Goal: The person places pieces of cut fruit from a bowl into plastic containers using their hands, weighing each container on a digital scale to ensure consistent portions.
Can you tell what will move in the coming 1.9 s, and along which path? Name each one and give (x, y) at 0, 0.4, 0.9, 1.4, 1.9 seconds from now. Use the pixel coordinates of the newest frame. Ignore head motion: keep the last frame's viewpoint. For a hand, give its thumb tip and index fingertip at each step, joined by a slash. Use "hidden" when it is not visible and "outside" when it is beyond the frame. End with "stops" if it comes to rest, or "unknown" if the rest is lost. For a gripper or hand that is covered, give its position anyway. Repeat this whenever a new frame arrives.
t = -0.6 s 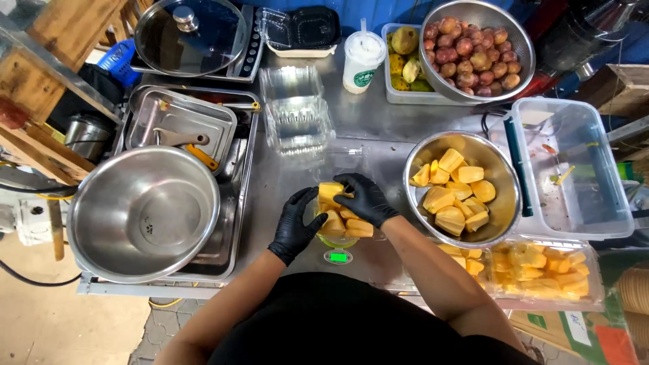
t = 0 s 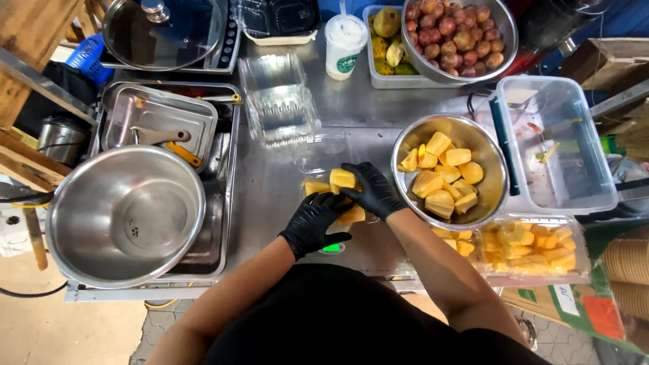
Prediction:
yellow jackfruit piece: (343, 179) (348, 187) (353, 183) (349, 183) (352, 189)
right hand: (344, 190)/(344, 164) (347, 201)/(359, 181) (354, 195)/(358, 171) (354, 188)/(359, 166) (349, 201)/(356, 177)

